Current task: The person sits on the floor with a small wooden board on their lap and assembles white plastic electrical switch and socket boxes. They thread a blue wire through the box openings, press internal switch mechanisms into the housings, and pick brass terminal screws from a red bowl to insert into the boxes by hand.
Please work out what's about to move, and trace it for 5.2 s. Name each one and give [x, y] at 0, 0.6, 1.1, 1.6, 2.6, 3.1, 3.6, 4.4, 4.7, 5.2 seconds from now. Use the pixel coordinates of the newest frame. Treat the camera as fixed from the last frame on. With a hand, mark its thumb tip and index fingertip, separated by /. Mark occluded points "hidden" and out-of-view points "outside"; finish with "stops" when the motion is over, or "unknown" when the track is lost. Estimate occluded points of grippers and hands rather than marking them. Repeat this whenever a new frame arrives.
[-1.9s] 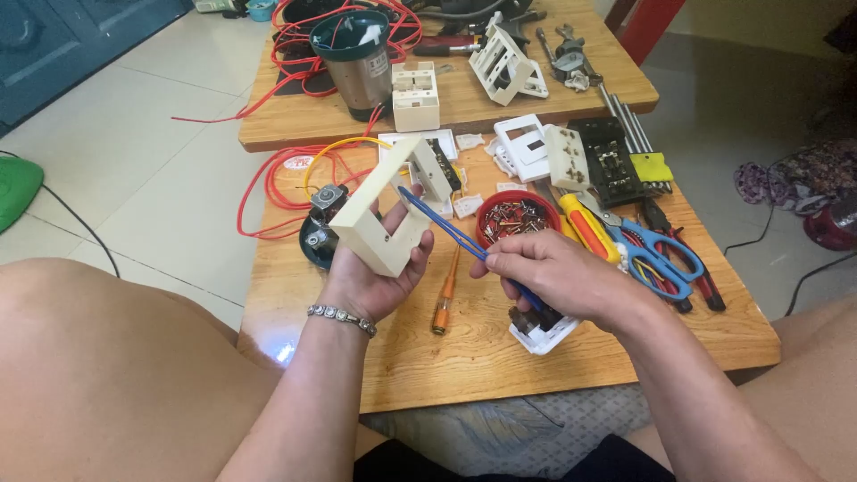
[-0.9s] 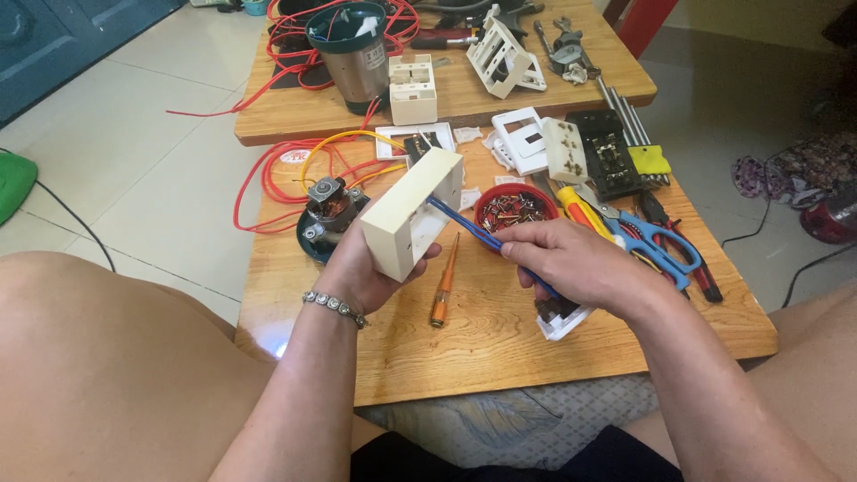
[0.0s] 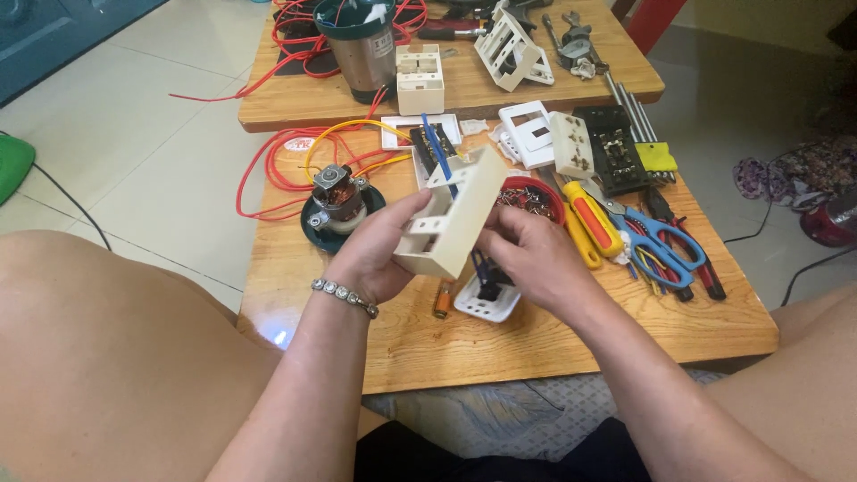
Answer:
cream plastic mounting box: [450, 213] [449, 222] [444, 211] [424, 176] [442, 164] [457, 189] [467, 202] [452, 182] [430, 196] [456, 193]
white switch plate with blue wires: [490, 291] [488, 284] [496, 278] [489, 252] [472, 256] [474, 273] [476, 279] [521, 221] [541, 220] [582, 200]
left hand: [425, 188]/[434, 199] [431, 189]/[431, 201] [418, 183]/[430, 194] [382, 152]/[403, 156] [400, 147]/[385, 119] [417, 168]/[413, 124] [436, 169]/[443, 134] [422, 175]/[390, 116] [410, 184]/[397, 142] [434, 162]/[448, 164]
right hand: [478, 242]/[476, 234] [511, 260]/[522, 251] [512, 255]/[530, 253] [509, 239]/[520, 213] [461, 255]/[470, 211] [459, 277]/[475, 241] [467, 285]/[492, 247] [509, 232]/[519, 168] [556, 171]/[526, 185] [584, 149]/[566, 173]

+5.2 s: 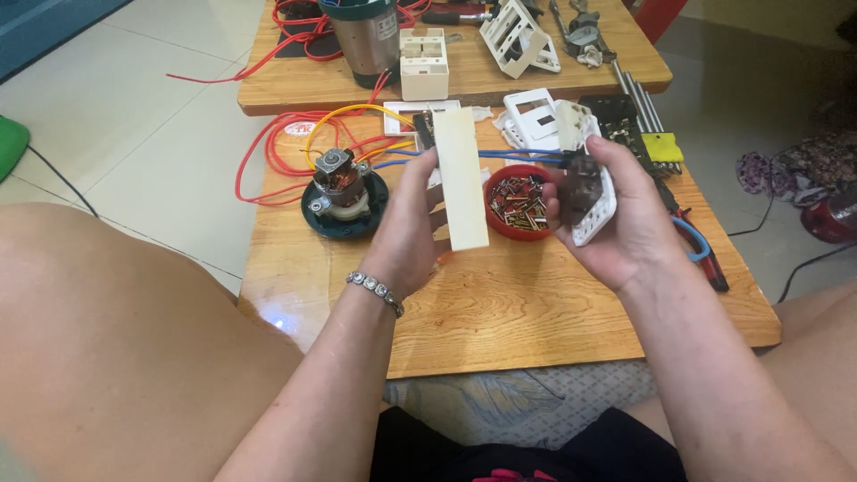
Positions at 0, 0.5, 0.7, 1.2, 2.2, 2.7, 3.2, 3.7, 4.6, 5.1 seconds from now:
cream plastic mounting box: [459, 179] [439, 170] [435, 167] [431, 160] [420, 154] [453, 171] [481, 200] [473, 185] [480, 190] [485, 190]
white switch plate with blue wires: [588, 187] [576, 165] [567, 156] [554, 180] [530, 158] [552, 153] [540, 156] [524, 161] [525, 199] [527, 194]
left hand: [437, 145]/[451, 150] [389, 144]/[448, 162] [386, 141]/[448, 162] [396, 141]/[442, 147] [380, 137]/[426, 149] [424, 130]/[456, 172] [457, 153]/[489, 196] [442, 144]/[476, 182] [455, 156]/[474, 183] [458, 157]/[488, 185]
right hand: [592, 135]/[572, 160] [562, 182]/[586, 83] [556, 206]/[583, 80] [556, 162]/[558, 121] [515, 203]/[538, 159] [556, 146]/[543, 172] [535, 154]/[547, 165] [505, 218]/[552, 139] [521, 180]/[546, 185] [528, 157]/[536, 187]

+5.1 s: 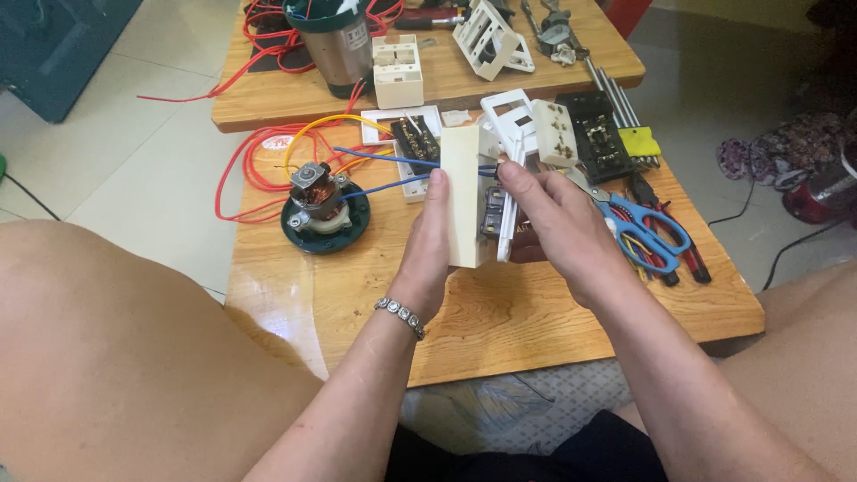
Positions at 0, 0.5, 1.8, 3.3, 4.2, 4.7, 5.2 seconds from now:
cream plastic mounting box: [466, 195] [466, 195] [473, 194] [470, 193] [476, 191] [487, 189] [499, 181]
white switch plate with blue wires: [508, 198] [511, 196] [513, 182] [521, 182] [532, 175] [540, 173] [553, 160]
left hand: [436, 165]/[471, 190] [433, 163]/[463, 183] [444, 160]/[466, 161] [461, 161]/[473, 168] [465, 155]/[483, 164] [479, 157]/[492, 166] [490, 149]/[506, 154]
right hand: [504, 162]/[517, 190] [489, 184]/[523, 170] [490, 196]/[533, 150] [496, 203]/[541, 151] [508, 191]/[549, 148] [516, 187]/[559, 148] [534, 173]/[571, 135]

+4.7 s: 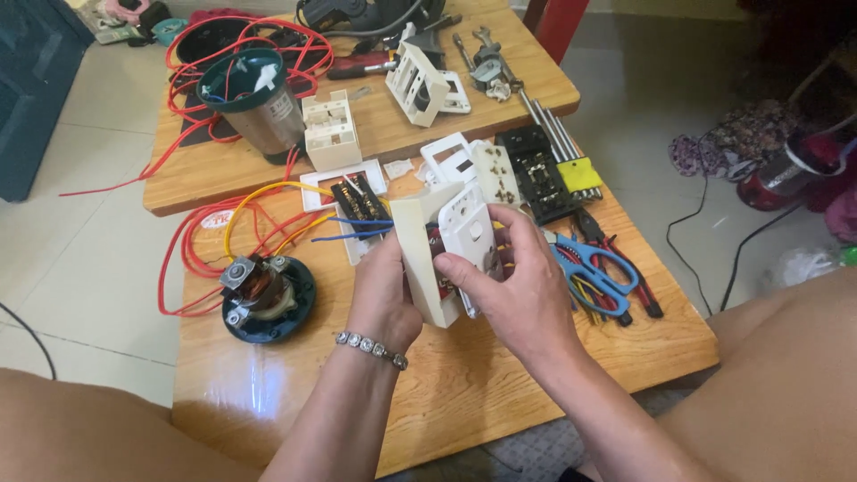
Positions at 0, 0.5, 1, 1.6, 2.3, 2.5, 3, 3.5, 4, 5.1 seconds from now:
cream plastic mounting box: [424, 254] [436, 243] [443, 229] [444, 231] stops
white switch plate with blue wires: [467, 242] [479, 226] [485, 215] [487, 217] [493, 216] stops
left hand: [411, 227]/[427, 229] [422, 214]/[440, 214] [429, 201]/[450, 203] [430, 203]/[452, 208] [433, 210]/[445, 210] [435, 208]/[449, 207] stops
right hand: [442, 264]/[485, 211] [459, 246]/[496, 195] [462, 227]/[505, 190] [466, 229]/[509, 193] stops

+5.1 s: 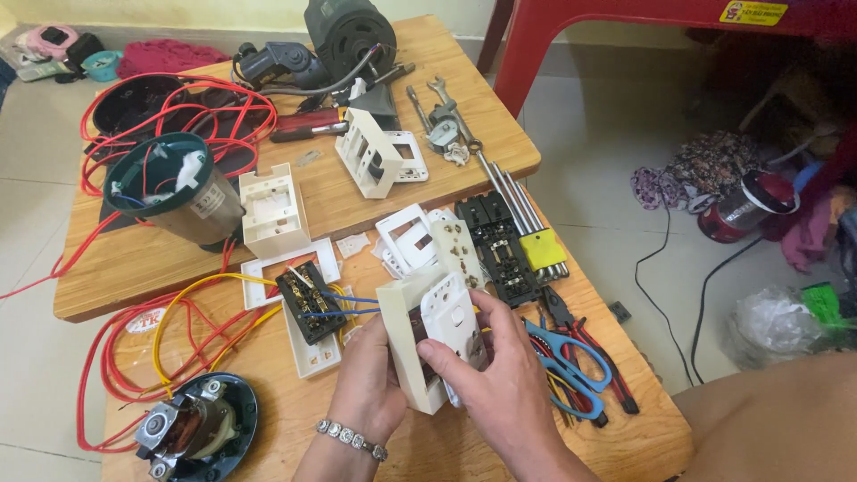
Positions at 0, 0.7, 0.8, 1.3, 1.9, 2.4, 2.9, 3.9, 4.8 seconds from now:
cream plastic mounting box: [410, 337] [408, 337] [408, 337] [409, 338] [391, 370] [375, 425] [369, 429] [370, 407] [346, 417]
white switch plate with blue wires: [453, 331] [451, 330] [451, 331] [451, 333] [435, 370] [425, 413] [419, 409] [409, 416] [393, 410]
left hand: [394, 311]/[408, 314] [393, 311]/[413, 309] [393, 311]/[413, 309] [393, 315]/[413, 310] [384, 348]/[395, 334] [340, 412]/[390, 377] [334, 413]/[390, 385] [324, 393]/[385, 383] [395, 435]/[358, 364]
right hand: [425, 350]/[470, 301] [427, 351]/[469, 299] [425, 351]/[470, 299] [427, 354]/[466, 298] [414, 396]/[444, 331] [406, 430]/[435, 377] [395, 430]/[434, 359] [387, 429]/[420, 356] [397, 408]/[416, 349]

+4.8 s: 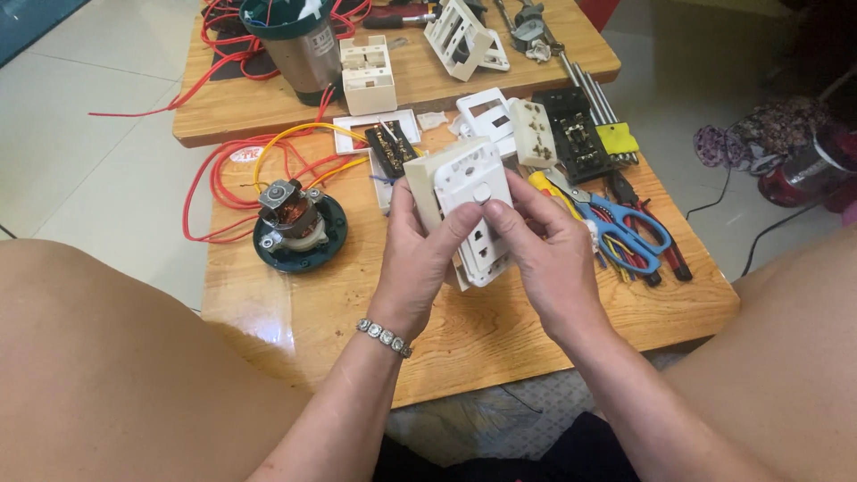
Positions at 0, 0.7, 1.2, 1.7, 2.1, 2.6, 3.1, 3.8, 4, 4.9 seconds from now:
cream plastic mounting box: [434, 208] [437, 210] [432, 209] [432, 208] [451, 196] [442, 224] [446, 210] [459, 187] [455, 201] [444, 236]
white switch plate with blue wires: [475, 214] [468, 215] [469, 214] [468, 215] [489, 198] [479, 195] [478, 203] [477, 216] [510, 200] [514, 192]
left hand: [485, 210]/[445, 174] [476, 198]/[444, 171] [479, 199]/[441, 174] [475, 196]/[441, 179] [432, 163]/[444, 164] [421, 161]/[452, 176] [416, 162]/[448, 179] [436, 165]/[446, 150] [428, 161]/[445, 169] [419, 171]/[444, 211]
right hand: [481, 207]/[498, 174] [487, 200]/[493, 171] [490, 203]/[491, 174] [484, 205]/[485, 176] [448, 213]/[495, 167] [471, 243]/[491, 141] [542, 175]/[513, 200] [516, 186]/[483, 195] [517, 183]/[521, 166] [508, 189]/[553, 127]

